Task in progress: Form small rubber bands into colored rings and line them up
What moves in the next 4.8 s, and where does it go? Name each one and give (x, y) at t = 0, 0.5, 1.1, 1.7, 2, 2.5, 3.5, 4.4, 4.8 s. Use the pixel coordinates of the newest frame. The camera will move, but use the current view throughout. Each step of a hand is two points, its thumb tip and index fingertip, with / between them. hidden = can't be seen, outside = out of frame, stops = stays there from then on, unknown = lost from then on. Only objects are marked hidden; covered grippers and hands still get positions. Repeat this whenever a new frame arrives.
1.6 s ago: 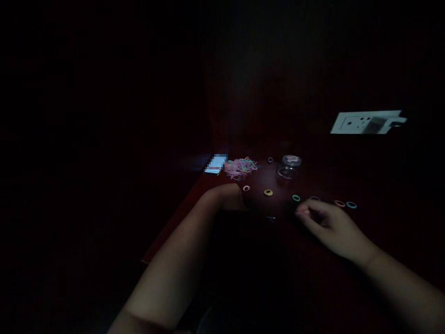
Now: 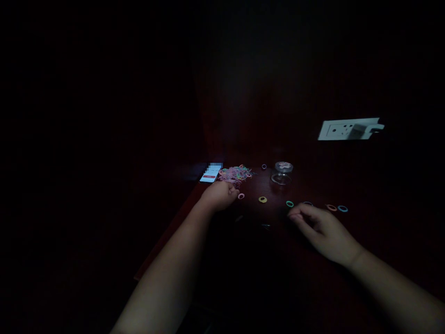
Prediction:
small blue rubber band: hidden hidden hidden hidden hidden hidden (254, 187) (290, 216) (290, 218)
left hand: (239, 194)/(233, 200) (241, 216)/(234, 215) (232, 188)/(233, 185) (232, 189)/(232, 188) (231, 187)/(229, 187) (230, 183)/(228, 186) (250, 185)/(249, 189) (285, 213)/(286, 216) (284, 215)/(286, 217)
right hand: (291, 217)/(291, 223) (288, 225)/(288, 232) (299, 258)/(315, 267) (319, 228)/(332, 238) (375, 199)/(381, 210) (358, 202)/(369, 217) (309, 213)/(324, 224) (295, 218)/(297, 224) (295, 219)/(298, 226)

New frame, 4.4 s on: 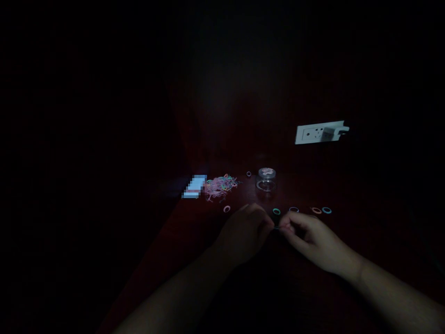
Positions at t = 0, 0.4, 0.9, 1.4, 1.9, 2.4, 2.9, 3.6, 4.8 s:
small blue rubber band: (277, 228) (276, 230) (278, 229) (277, 227) (277, 229) (276, 228) (276, 230) (276, 228) (256, 241)
left hand: (271, 225)/(272, 228) (270, 227)/(273, 229) (270, 228)/(273, 230) (270, 229)/(272, 228) (271, 230)/(273, 229) (270, 230)/(270, 231) (273, 234)/(271, 231) (270, 228)/(271, 230) (252, 237)/(253, 239)

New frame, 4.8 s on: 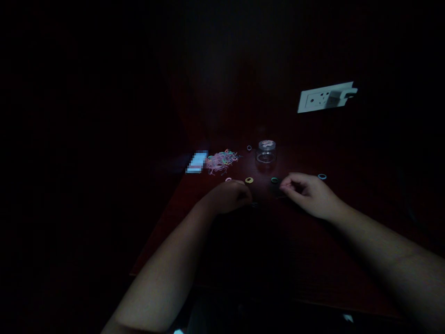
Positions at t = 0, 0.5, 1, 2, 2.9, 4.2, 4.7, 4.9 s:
left hand: (250, 200)/(251, 202) (252, 207)/(255, 202) (255, 205)/(256, 203) (216, 178)/(213, 174) (213, 178)/(213, 175) (212, 175)/(213, 171) (213, 172)/(213, 174) (211, 166)/(213, 168)
right hand: (281, 189)/(283, 192) (281, 188)/(284, 193) (282, 188)/(285, 193) (310, 161)/(310, 166) (305, 165)/(306, 169) (301, 167)/(302, 173) stops

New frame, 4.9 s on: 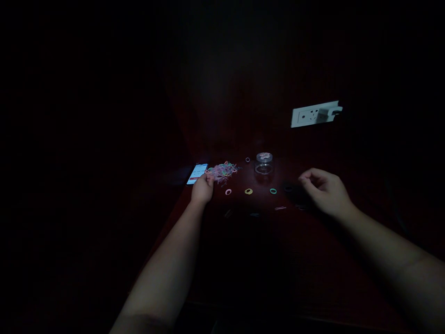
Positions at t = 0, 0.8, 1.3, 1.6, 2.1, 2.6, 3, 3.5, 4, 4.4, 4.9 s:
small pink rubber band: (210, 176) (272, 194) (272, 198) (273, 199) (274, 197) (277, 194) (276, 195) (274, 197) (272, 198) (271, 199) (269, 195)
left hand: (212, 178)/(213, 180) (268, 196)/(270, 196) (272, 200)/(269, 197) (271, 199)/(271, 199) (270, 206)/(269, 201) (265, 205)/(265, 208) (218, 181)/(220, 180) (272, 203)/(274, 199) (269, 199)/(271, 198) (269, 200)/(271, 198) (262, 196)/(265, 195)
right hand: (299, 179)/(301, 184) (274, 200)/(268, 192) (275, 201)/(273, 202) (275, 204)/(274, 203) (277, 196)/(277, 200) (277, 195)/(278, 199) (278, 196)/(279, 200) (275, 199)/(275, 203) (274, 199)/(274, 204) (274, 199)/(274, 204) (278, 194)/(275, 199)

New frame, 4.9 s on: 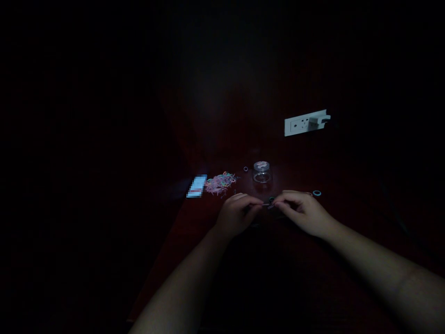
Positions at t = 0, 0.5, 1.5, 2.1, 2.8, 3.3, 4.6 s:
left hand: (261, 206)/(263, 205) (218, 193)/(217, 191) (267, 208)/(268, 207) (269, 210)/(270, 209) stops

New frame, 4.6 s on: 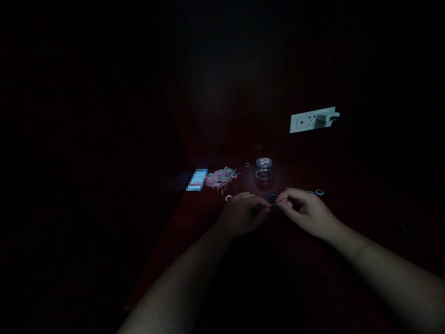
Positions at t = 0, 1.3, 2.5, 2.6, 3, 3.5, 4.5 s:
small pink rubber band: (274, 204) (273, 206) (290, 194) (284, 199) (272, 208) (272, 209) (282, 215)
right hand: (278, 204)/(277, 207) (280, 205)/(282, 212) (291, 193)/(293, 196) (286, 198)/(285, 197) (277, 209)/(270, 203) (276, 210)/(271, 208) (286, 212)/(281, 211)

